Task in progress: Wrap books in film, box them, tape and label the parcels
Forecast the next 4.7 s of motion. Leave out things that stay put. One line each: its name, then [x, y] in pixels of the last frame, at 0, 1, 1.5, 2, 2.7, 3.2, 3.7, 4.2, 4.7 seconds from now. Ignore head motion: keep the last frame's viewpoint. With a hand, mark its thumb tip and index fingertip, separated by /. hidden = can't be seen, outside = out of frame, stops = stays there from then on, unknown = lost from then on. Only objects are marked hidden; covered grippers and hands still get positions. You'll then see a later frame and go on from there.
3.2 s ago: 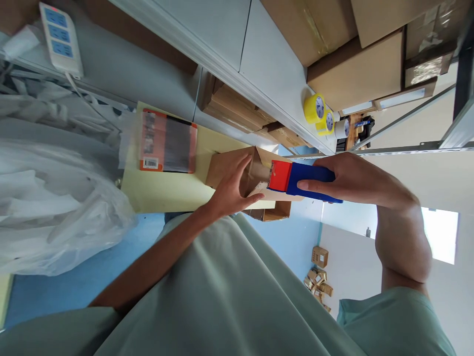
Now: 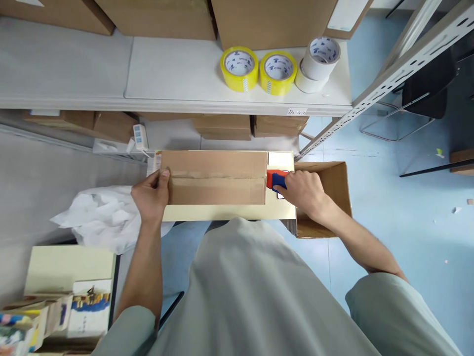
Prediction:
brown cardboard box with white labels: hidden [202, 182] [202, 182] [211, 179] [208, 182] [211, 184] [222, 186] [212, 190] [210, 170]
orange and blue tape dispenser: [278, 181] [181, 67] [172, 76] stops
right hand: [276, 186]/[288, 188] [171, 80]/[185, 61] [180, 89]/[187, 72] [244, 178]/[272, 170] [255, 181]/[261, 196] [252, 209]/[262, 208] [262, 196]/[262, 194] [262, 182]/[263, 179] [265, 189]/[262, 194]

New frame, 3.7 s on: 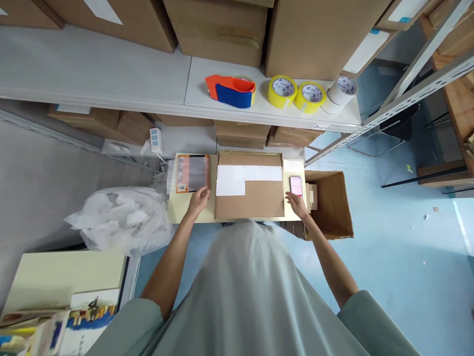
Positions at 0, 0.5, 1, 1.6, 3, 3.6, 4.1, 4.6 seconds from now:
brown cardboard box with white labels: [250, 186] [249, 187] [249, 169] [252, 174] [253, 177] [235, 174] [238, 176] [249, 179]
film-wrapped orange and grey book: [192, 173] [192, 173] [192, 173] [192, 173] [192, 173] [195, 175] [193, 175] [175, 148]
left hand: [213, 188]/[212, 188] [216, 173]/[213, 175] [194, 179]/[208, 186] [223, 185]/[213, 174] [197, 182]/[196, 178] [180, 173]/[173, 178] [176, 173]/[177, 177] [158, 154]/[162, 154]
right hand: [285, 195]/[283, 194] [292, 181]/[287, 180] [297, 186]/[288, 192] [297, 180]/[294, 174] [286, 161]/[288, 155] [262, 178]/[267, 176] [258, 181]/[264, 180] [271, 180]/[270, 179]

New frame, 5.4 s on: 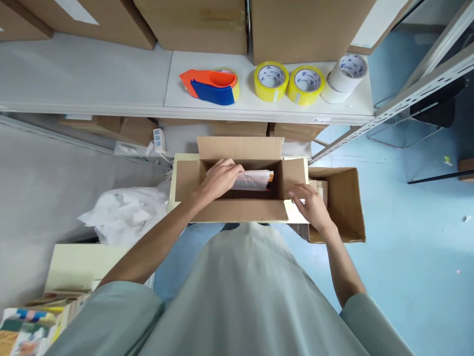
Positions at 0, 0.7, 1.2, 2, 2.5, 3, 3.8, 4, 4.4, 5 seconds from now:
brown cardboard box with white labels: [241, 182] [241, 182] [240, 182] [244, 181] [243, 169] [243, 180] [236, 189] stops
film-wrapped orange and grey book: [250, 180] [252, 187] [250, 186] [237, 187] hidden hidden hidden hidden hidden hidden
left hand: [240, 173]/[244, 176] [246, 181]/[246, 181] [241, 185]/[248, 183] [224, 228]/[211, 186] [216, 181]/[195, 146] [212, 183]/[208, 167] [201, 187]/[198, 180] [203, 188]/[198, 180] [216, 186]/[199, 178] [195, 183]/[198, 182]
right hand: [291, 193]/[285, 189] [292, 199]/[287, 196] [302, 193]/[302, 186] [270, 227]/[265, 191] [274, 179]/[285, 169] [273, 184]/[278, 169] [264, 187]/[269, 184] [262, 186]/[269, 184] [253, 184]/[267, 182] [271, 185]/[273, 185]

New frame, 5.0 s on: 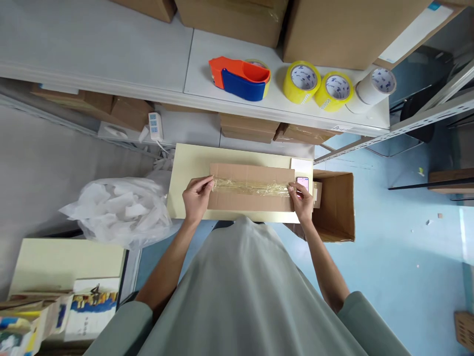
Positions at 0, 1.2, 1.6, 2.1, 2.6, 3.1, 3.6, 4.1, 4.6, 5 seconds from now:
brown cardboard box with white labels: [251, 188] [224, 192] [224, 192] [224, 192] [224, 192] [224, 192] [224, 192] [219, 188] [208, 188] [216, 190]
orange and blue tape dispenser: [241, 78] [241, 78] [210, 134] [160, 175] [166, 187] [200, 196] [189, 188] [193, 190] [184, 191] [201, 191]
left hand: [213, 180]/[212, 178] [132, 117]/[155, 115] [114, 152]/[124, 138] [120, 185]/[130, 174] [131, 180]/[152, 182] [176, 182]/[191, 184] [209, 181]/[211, 179] [213, 185]/[211, 179] [218, 197]/[210, 173] [221, 189]/[221, 179]
right hand: [290, 186]/[288, 186] [237, 90]/[254, 74] [207, 151]/[222, 135] [191, 188]/[194, 175] [179, 202]/[197, 180] [186, 198]/[221, 199] [177, 188]/[211, 193] [178, 190]/[216, 193] [171, 190]/[207, 192] [190, 192]/[223, 194]

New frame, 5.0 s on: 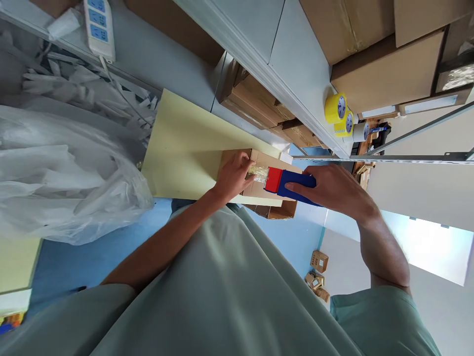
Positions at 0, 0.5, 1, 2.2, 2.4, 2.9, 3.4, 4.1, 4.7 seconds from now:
brown cardboard box with white labels: [253, 176] [271, 178] [287, 180] [271, 177] [271, 177] [270, 177] [286, 178] [253, 173] [274, 189]
orange and blue tape dispenser: [289, 184] [288, 184] [279, 182] [305, 186] [297, 185] [301, 177] [308, 178] [277, 203] [265, 208]
left hand: [252, 175]/[255, 166] [245, 180]/[252, 166] [256, 167]/[245, 162] [249, 161]/[234, 156] [247, 161]/[234, 155] [245, 161]/[230, 155] [254, 161]/[243, 163] [212, 189]/[206, 185] [264, 189]/[261, 176]
right hand: [285, 184]/[304, 189] [284, 183]/[294, 188] [279, 183]/[281, 180] [305, 186]/[306, 186] [298, 186]/[299, 185] [301, 178]/[298, 182] [310, 179]/[304, 183] [278, 206]/[271, 203] [262, 214]/[266, 208]

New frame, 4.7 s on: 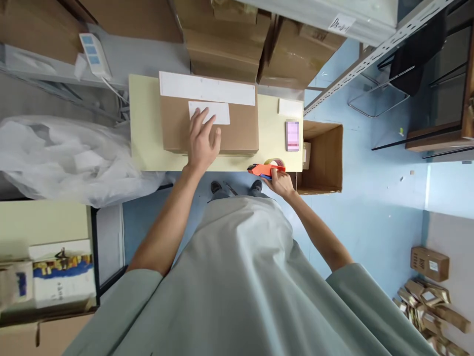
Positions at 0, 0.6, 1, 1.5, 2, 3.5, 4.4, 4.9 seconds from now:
brown cardboard box with white labels: [210, 114] [211, 117] [210, 117] [212, 118] [213, 118] [231, 117] [204, 133] [210, 119]
orange and blue tape dispenser: [267, 170] [266, 162] [266, 163] [265, 162] [261, 163] [283, 126] [239, 171] [261, 145]
left hand: [224, 131]/[220, 116] [255, 130]/[258, 119] [256, 130]/[259, 119] [261, 126]/[258, 115] [266, 106]/[251, 84] [267, 131]/[265, 125] [239, 109]/[233, 100] [249, 131]/[252, 126]
right hand: [261, 177]/[270, 172] [260, 167]/[267, 161] [260, 169]/[267, 164] [258, 167]/[265, 164] [258, 168]/[261, 163] [283, 131]/[283, 128] [247, 172]/[237, 174] [263, 149]/[261, 148]

